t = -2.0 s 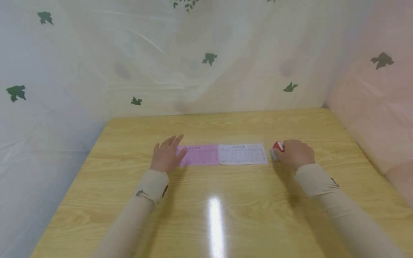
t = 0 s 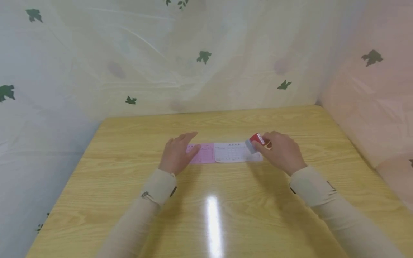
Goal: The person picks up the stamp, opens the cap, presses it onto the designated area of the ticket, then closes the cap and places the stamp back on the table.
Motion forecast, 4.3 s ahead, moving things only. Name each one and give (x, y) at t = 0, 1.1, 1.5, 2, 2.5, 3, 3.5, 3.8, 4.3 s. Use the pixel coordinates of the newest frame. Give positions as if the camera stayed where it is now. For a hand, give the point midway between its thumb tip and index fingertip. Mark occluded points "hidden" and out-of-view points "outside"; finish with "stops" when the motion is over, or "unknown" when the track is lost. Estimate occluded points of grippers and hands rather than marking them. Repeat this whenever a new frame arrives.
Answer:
red and grey stamp: (256, 141) (243, 147) (241, 147) (238, 146) (235, 147) (235, 148) stops
grey stamp cap: (249, 147) (236, 152) (234, 151) (230, 152) (228, 153) (227, 154) (226, 155) stops
left hand: (199, 140) (209, 148) (212, 150) (217, 151) (220, 151) (223, 151) (227, 152) stops
right hand: (258, 145) (245, 149) (244, 149) (242, 150) (239, 150) (238, 151) (237, 152) stops

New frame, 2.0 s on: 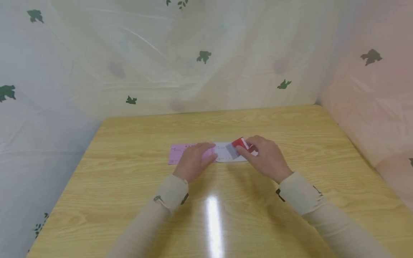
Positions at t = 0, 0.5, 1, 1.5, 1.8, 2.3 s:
left hand: (217, 150) (220, 150) (223, 151) (227, 151) stops

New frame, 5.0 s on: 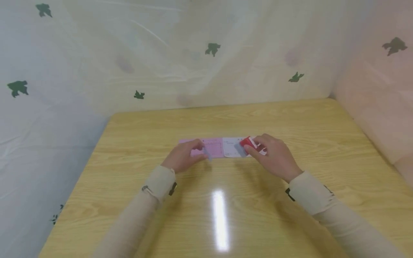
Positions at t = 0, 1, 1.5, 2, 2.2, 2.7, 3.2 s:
red and grey stamp: (246, 145) (247, 145) (250, 146) (253, 145) (254, 145) (258, 145) (262, 146)
grey stamp cap: (206, 153) (187, 151) (178, 151) (174, 150) stops
left hand: (208, 153) (189, 150) (180, 150) (175, 151) (172, 151) stops
right hand: (248, 147) (250, 148) (253, 148) (256, 148) (257, 148) (261, 149) (265, 148)

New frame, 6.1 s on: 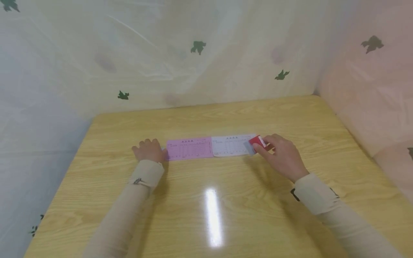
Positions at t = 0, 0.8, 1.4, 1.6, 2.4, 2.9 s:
red and grey stamp: (255, 143) (257, 139) (259, 138) (259, 138) (260, 137) (263, 137)
left hand: (162, 148) (171, 143) (180, 142) (183, 142) (199, 142) (205, 143)
right hand: (258, 146) (259, 140) (261, 139) (261, 141) (262, 139) (264, 138)

